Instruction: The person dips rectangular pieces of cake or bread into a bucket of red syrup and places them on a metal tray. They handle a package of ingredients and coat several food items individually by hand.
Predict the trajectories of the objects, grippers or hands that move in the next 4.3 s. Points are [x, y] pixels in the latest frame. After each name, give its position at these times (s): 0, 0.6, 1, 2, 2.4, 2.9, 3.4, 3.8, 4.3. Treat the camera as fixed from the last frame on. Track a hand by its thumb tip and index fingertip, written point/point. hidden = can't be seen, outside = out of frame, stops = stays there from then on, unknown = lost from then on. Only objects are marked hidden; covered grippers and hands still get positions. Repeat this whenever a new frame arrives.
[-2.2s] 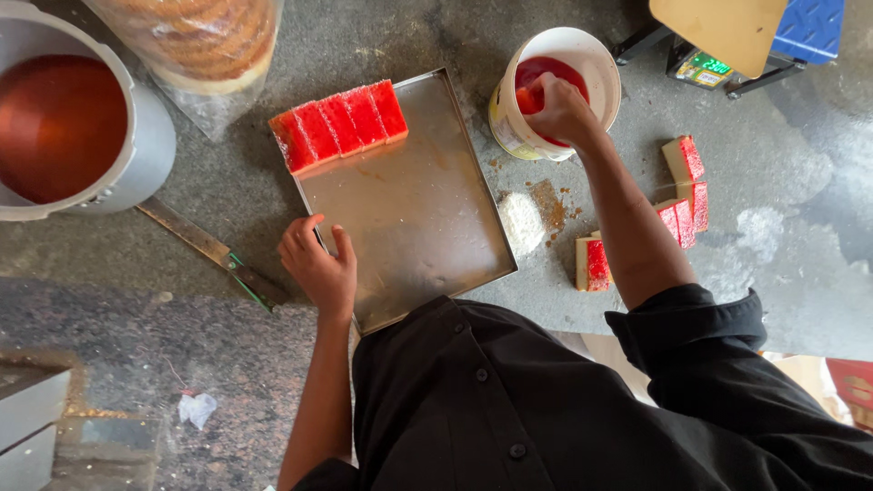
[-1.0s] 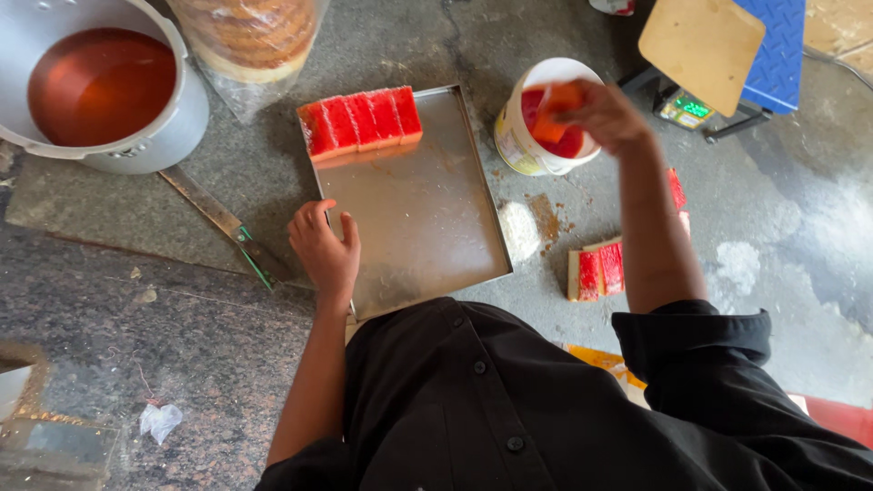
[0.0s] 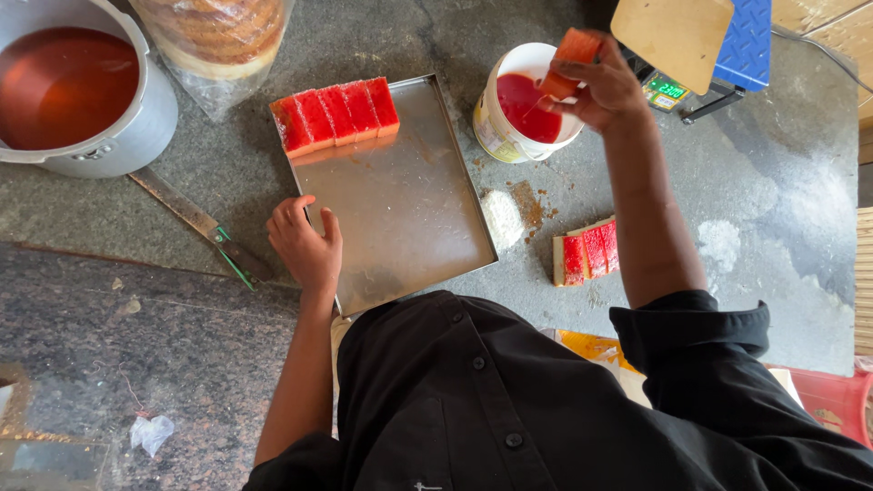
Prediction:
red-topped cake slice: [572, 64] [569, 94] [532, 200] [504, 203] [409, 113] [396, 97] stops
red-topped cake slice: [645, 179] [645, 179] [645, 179] [645, 179] [645, 179] [645, 179] [639, 158] [537, 81] [508, 112]
left hand: [324, 210]/[309, 199] [321, 212]/[307, 199] [318, 209]/[305, 198] [312, 203]/[300, 192] [309, 205]/[296, 192] [307, 200]/[294, 189] [314, 199]/[304, 190] stops
right hand: [564, 62]/[578, 37] [548, 106]/[568, 64] [527, 210]/[534, 167] [513, 217]/[496, 180] [398, 148]/[426, 95] [544, 172]/[546, 164] [624, 160]/[659, 138] [539, 84]/[548, 59] [493, 128]/[505, 113]

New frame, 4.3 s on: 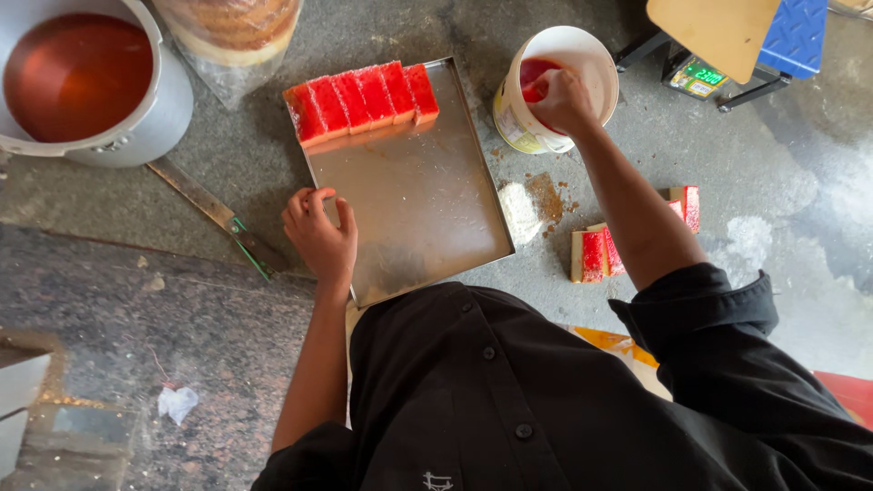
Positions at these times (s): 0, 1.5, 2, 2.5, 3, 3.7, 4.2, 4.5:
red-topped cake slice: [535, 90] [530, 82] [529, 65] [531, 61] [589, 41] [548, 85] [531, 88] [548, 68]
left hand: [339, 200]/[329, 193] [338, 200]/[328, 195] [335, 199]/[324, 192] [336, 199]/[327, 193] [347, 203]/[338, 201] [351, 209]/[344, 206] [344, 209]/[339, 207] [342, 205]/[336, 203]
right hand: [521, 107]/[533, 91] [513, 103]/[518, 86] [519, 86]/[540, 59] [527, 77]/[538, 49] [606, 26]/[602, 9] [538, 101]/[551, 75] [521, 84]/[513, 79] [554, 47]/[539, 41]

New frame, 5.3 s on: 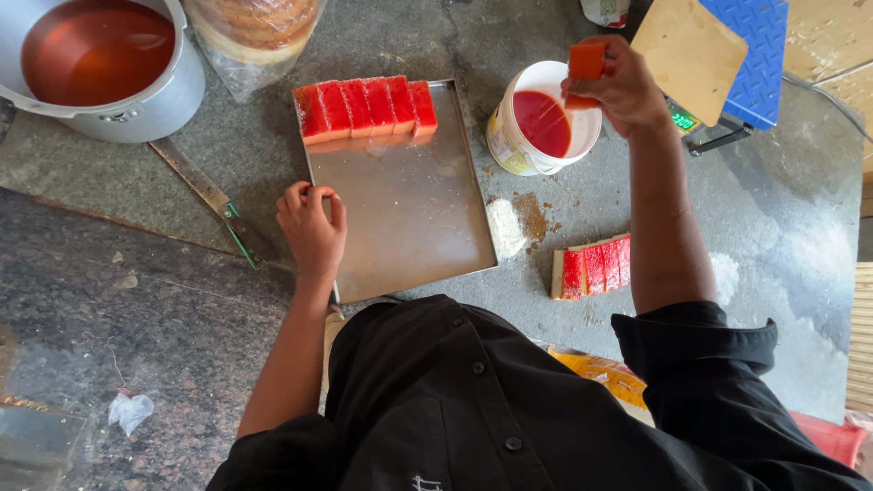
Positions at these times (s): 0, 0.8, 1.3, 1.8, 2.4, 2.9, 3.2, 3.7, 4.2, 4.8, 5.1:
red-topped cake slice: [585, 72] [617, 78] [578, 89] [578, 94] [566, 100] [539, 201] [528, 204] [526, 208] [549, 204] [507, 202] [459, 121]
left hand: [334, 198]/[328, 193] [326, 196]/[319, 193] [319, 191]/[313, 190] [315, 187]/[309, 184] [311, 184]/[304, 182] stops
right hand: [570, 85]/[581, 48] [611, 75]/[617, 51] [593, 78]/[588, 69] [580, 83]/[590, 64] [578, 92]/[584, 80] [530, 213]/[557, 156] [508, 221]/[544, 181] [503, 223]/[546, 187] [545, 220]/[561, 173] [497, 211]/[516, 157] [445, 131]/[491, 98]

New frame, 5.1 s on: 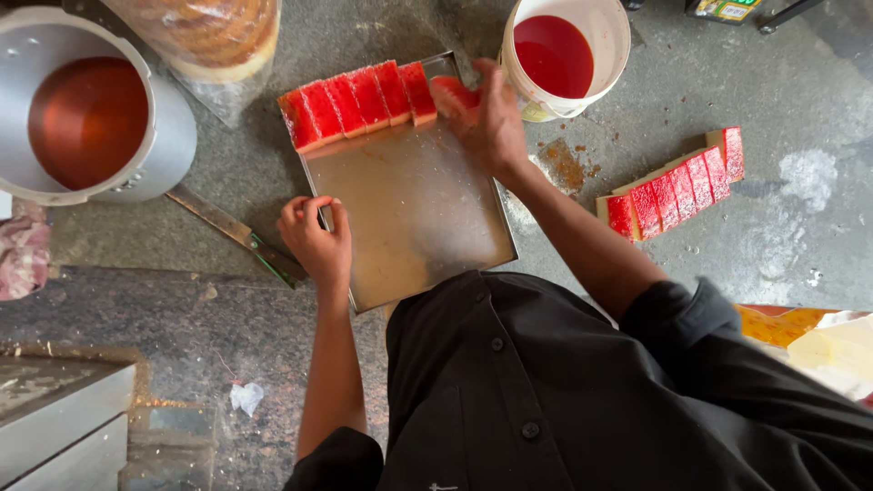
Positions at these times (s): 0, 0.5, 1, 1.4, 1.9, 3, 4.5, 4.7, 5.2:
red-topped cake slice: [456, 98] [445, 88] [441, 80] [454, 86] stops
right hand: [448, 111]/[485, 60] [455, 120]/[458, 65] [422, 149]/[413, 119] [433, 173]/[423, 147] [602, 190]/[664, 149] [601, 177]/[664, 136] [599, 181]/[606, 181] [595, 161]/[600, 163] [559, 161]/[563, 159]

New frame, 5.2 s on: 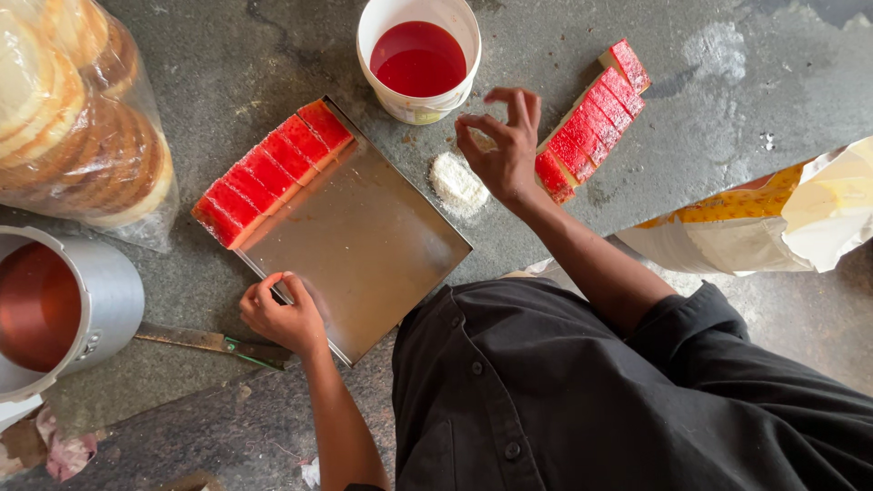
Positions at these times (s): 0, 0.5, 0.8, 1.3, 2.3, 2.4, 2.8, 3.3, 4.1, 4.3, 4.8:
red-topped cake slice: [552, 177] [552, 177] [552, 177] [552, 177] [534, 161] [535, 165] [499, 33] [411, 52] [398, 64] [399, 60] [396, 66]
left hand: [287, 276]/[280, 280] [288, 274]/[281, 278] [288, 273]/[283, 276] [286, 267]/[280, 272] [289, 266]/[283, 270] [290, 265]/[284, 269] [296, 267]/[289, 271] [294, 268]/[288, 271] [290, 269]/[284, 272] [293, 269]/[288, 272] [297, 262]/[285, 263]
right hand: [464, 129]/[466, 125] [491, 153]/[476, 142] [497, 162]/[483, 152] [475, 161]/[477, 116] [536, 184]/[533, 147] [539, 182]/[539, 147] [514, 41]/outside [412, 53]/[411, 10] [420, 100]/[409, 67] [422, 92]/[421, 65] [408, 95]/[410, 61]

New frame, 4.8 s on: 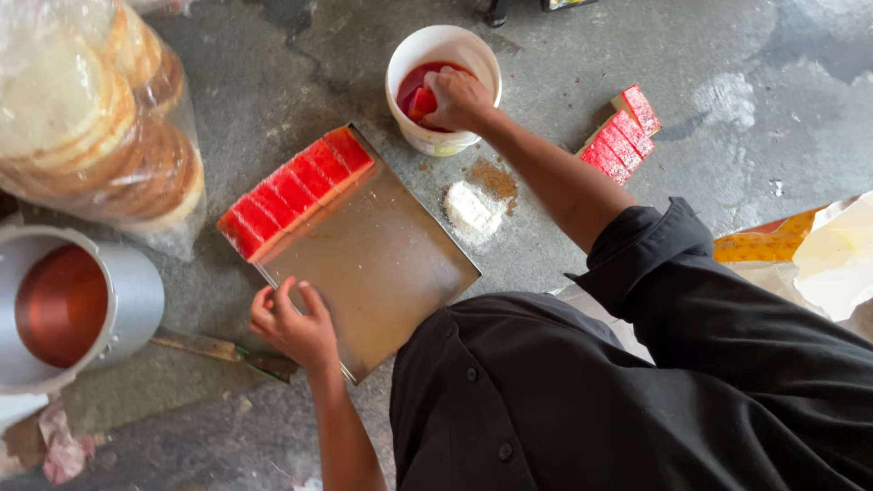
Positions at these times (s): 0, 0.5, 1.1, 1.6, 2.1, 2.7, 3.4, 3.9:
red-topped cake slice: [421, 102] [436, 110] [437, 64] [445, 63] [459, 74] [445, 91] [458, 89] [444, 76]
left hand: [303, 279]/[291, 278] [613, 136]/[602, 78] [316, 289]/[292, 280] [314, 279]/[297, 273] [324, 280]/[309, 275] [321, 280]/[307, 276] [322, 277]/[308, 273] [319, 273]/[306, 271]
right hand: [425, 126]/[431, 95] [428, 94]/[443, 58] [425, 80]/[436, 52] [440, 62]/[453, 43] [453, 61]/[470, 43] [459, 115]/[454, 60] [458, 116]/[465, 76] [455, 97]/[446, 62]

